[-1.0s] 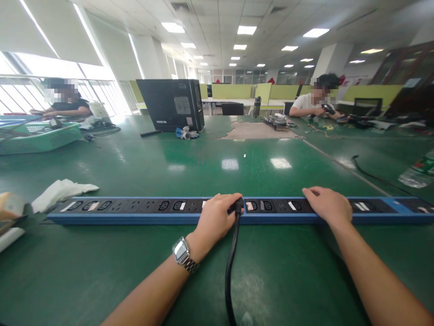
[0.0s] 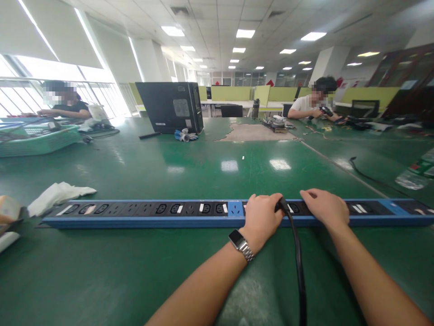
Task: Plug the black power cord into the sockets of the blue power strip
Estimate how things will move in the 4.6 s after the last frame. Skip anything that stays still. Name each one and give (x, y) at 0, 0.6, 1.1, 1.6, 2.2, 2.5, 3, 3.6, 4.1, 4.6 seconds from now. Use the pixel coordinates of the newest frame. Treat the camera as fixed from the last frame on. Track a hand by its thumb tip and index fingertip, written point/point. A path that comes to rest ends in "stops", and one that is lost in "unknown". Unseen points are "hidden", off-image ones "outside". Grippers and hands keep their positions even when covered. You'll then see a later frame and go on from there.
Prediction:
black power cord: (298, 255) (196, 255) (163, 264) (220, 256) (240, 256) (283, 255) (303, 255) (198, 255) (157, 267) (194, 260)
left hand: (285, 210)/(284, 201) (221, 192)/(219, 184) (193, 210)/(193, 200) (237, 204)/(236, 198) (260, 201)/(258, 194) (285, 204)/(279, 200) (284, 208)/(285, 200) (220, 195)/(216, 184) (194, 209)/(194, 199) (221, 204)/(219, 195)

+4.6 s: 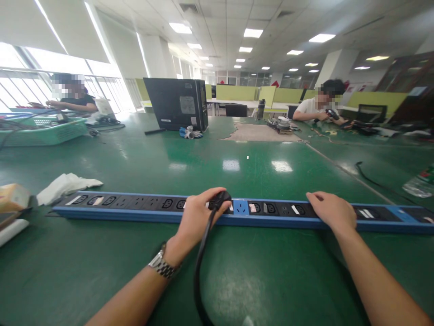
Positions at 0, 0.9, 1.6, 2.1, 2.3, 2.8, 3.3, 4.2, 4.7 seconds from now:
black power cord: (200, 255) (236, 256) (318, 258) (299, 255) (276, 243) (158, 258) (160, 259) (240, 259) (265, 256)
left hand: (228, 201)/(225, 192) (248, 205)/(245, 194) (292, 209)/(289, 202) (297, 200)/(291, 189) (286, 178)/(278, 165) (198, 205)/(196, 195) (199, 205)/(197, 197) (245, 209)/(244, 198) (283, 207)/(279, 197)

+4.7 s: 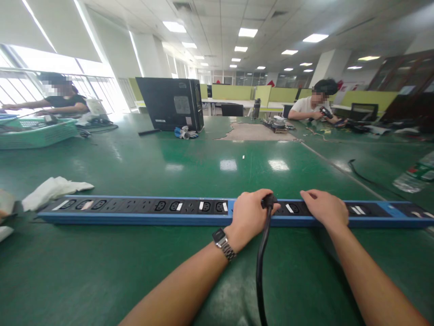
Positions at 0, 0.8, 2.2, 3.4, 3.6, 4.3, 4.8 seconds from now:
black power cord: (260, 255) (299, 256) (169, 253) (145, 261) (154, 261) (220, 256) (180, 253)
left hand: (278, 205)/(274, 195) (286, 207)/(286, 197) (205, 195)/(200, 187) (185, 205)/(181, 197) (193, 206)/(191, 197) (240, 205)/(236, 197) (211, 194)/(206, 184)

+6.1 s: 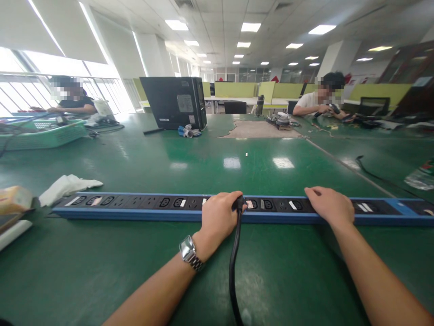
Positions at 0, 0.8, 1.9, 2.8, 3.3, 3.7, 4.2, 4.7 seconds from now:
black power cord: (233, 256) (164, 255) (168, 253) (218, 253) (247, 255) (286, 255) (295, 257) (269, 245)
left hand: (244, 204)/(242, 194) (199, 197)/(195, 188) (199, 195)/(193, 189) (240, 201)/(234, 194) (269, 202)/(260, 192) (293, 202)/(282, 194) (292, 206)/(283, 198) (281, 182)/(275, 173)

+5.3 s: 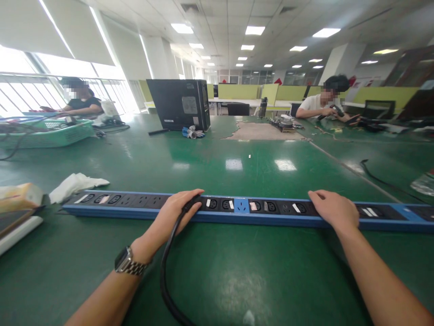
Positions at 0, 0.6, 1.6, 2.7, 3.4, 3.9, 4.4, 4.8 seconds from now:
black power cord: (165, 256) (221, 253) (302, 262) (156, 256) (205, 253) (233, 258) (280, 259) (276, 257)
left hand: (201, 202)/(204, 192) (247, 202)/(246, 198) (293, 207)/(289, 204) (194, 198)/(194, 193) (241, 193)/(238, 193) (253, 203)/(248, 202) (298, 198)/(287, 201) (295, 193)/(285, 202)

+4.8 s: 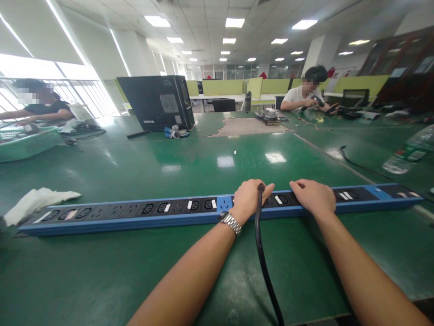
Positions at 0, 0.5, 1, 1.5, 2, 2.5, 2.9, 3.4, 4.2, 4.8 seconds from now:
black power cord: (260, 252) (285, 256) (290, 255) (211, 253) (147, 267) (197, 256) (209, 258) (270, 254) (285, 255) (163, 259)
left hand: (276, 186)/(268, 195) (287, 196)/(270, 195) (282, 201)/(272, 199) (229, 182)/(222, 177) (186, 204)/(185, 199) (227, 196)/(225, 194) (233, 196)/(230, 196) (280, 193)/(266, 194) (279, 197)/(275, 194) (180, 165)/(180, 165)

